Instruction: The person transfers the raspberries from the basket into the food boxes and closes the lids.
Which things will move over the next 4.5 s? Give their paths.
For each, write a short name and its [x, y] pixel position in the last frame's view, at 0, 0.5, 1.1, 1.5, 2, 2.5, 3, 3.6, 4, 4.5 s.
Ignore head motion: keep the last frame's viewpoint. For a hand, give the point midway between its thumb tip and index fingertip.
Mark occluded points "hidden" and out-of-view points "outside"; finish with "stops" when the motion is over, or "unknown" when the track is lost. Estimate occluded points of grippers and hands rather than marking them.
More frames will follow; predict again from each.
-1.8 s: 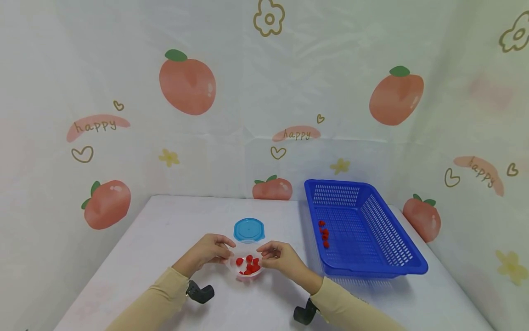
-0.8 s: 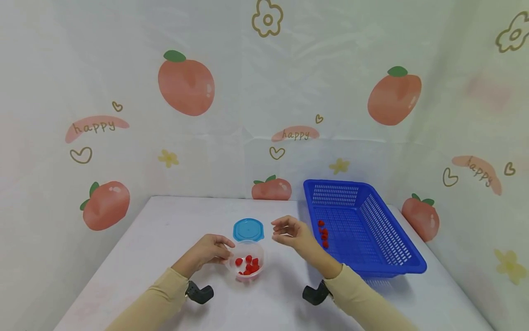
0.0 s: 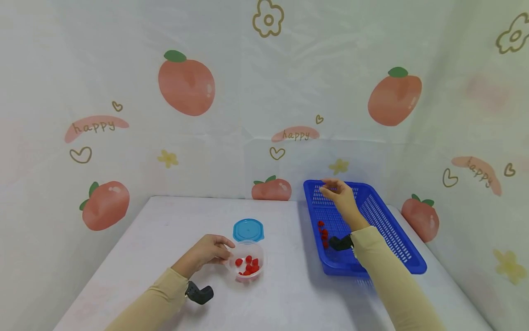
red raspberry: [324, 233] [324, 233] [324, 233] [326, 231] [328, 220] [331, 201] [316, 198] [288, 224] [274, 239] [262, 253]
right hand: [320, 186] [327, 210] [325, 232] [323, 236] [327, 225] [328, 204] [314, 200] [284, 226] [269, 241] [258, 257]

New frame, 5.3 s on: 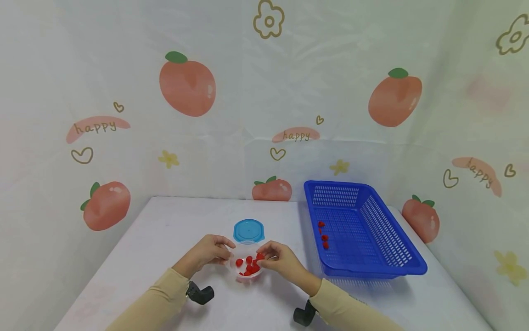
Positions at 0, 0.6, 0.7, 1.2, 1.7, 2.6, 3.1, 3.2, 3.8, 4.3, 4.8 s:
right hand: [255, 260] [256, 261] [256, 261] [257, 261] [267, 240] [322, 186] [323, 201] [322, 204] [321, 221] [320, 229] [321, 232]

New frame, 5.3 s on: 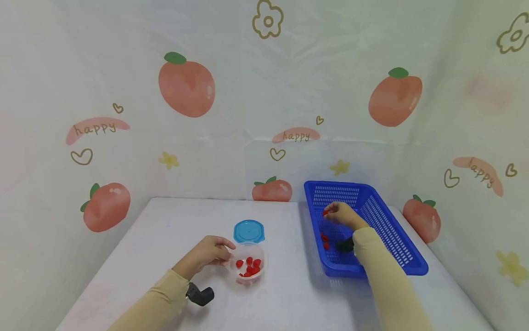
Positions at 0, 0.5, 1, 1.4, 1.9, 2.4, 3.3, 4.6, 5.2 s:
red raspberry: [326, 212] [329, 189] [326, 183] [317, 189] [297, 207] [277, 229] [259, 255] [237, 271] [237, 271]
right hand: [324, 217] [327, 190] [324, 185] [316, 191] [295, 210] [272, 232] [254, 258] stops

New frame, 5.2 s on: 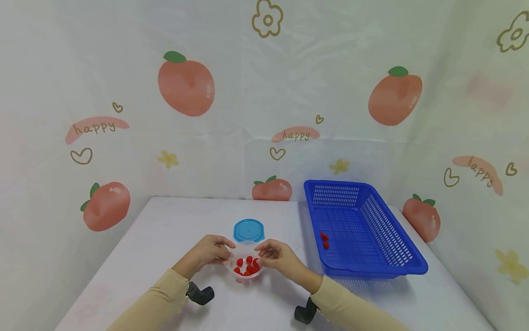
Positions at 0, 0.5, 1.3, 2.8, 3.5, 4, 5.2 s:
red raspberry: [325, 238] [325, 238] [325, 238] [325, 237] [325, 229] [327, 206] [298, 201]
right hand: [254, 257] [274, 224] [328, 194] [325, 241] [324, 232] [325, 208] [294, 205]

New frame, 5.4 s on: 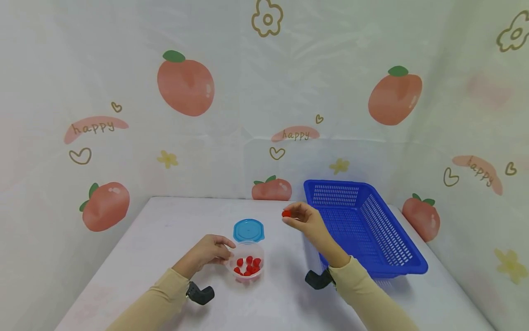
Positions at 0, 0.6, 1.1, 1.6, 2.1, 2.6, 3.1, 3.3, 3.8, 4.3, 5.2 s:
red raspberry: [286, 214] [264, 247] [260, 256] [259, 257] [243, 268] stops
right hand: [281, 217] [259, 251] [256, 260] [255, 261] [255, 262] [255, 262] [259, 251] [267, 239] [301, 205] [324, 194] [324, 235]

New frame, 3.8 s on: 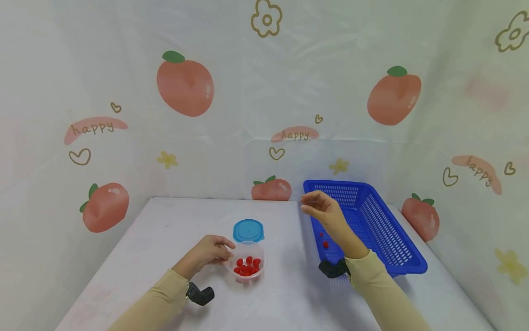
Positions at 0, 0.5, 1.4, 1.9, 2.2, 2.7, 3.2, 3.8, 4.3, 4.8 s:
red raspberry: [325, 245] [325, 245] [325, 245] [325, 245] [325, 243] [324, 243] [324, 231] [329, 196] [308, 200] [278, 232]
right hand: [301, 205] [324, 194] [323, 235] [323, 245] [324, 247] [323, 247] [322, 235] [325, 198] [305, 203] [275, 234]

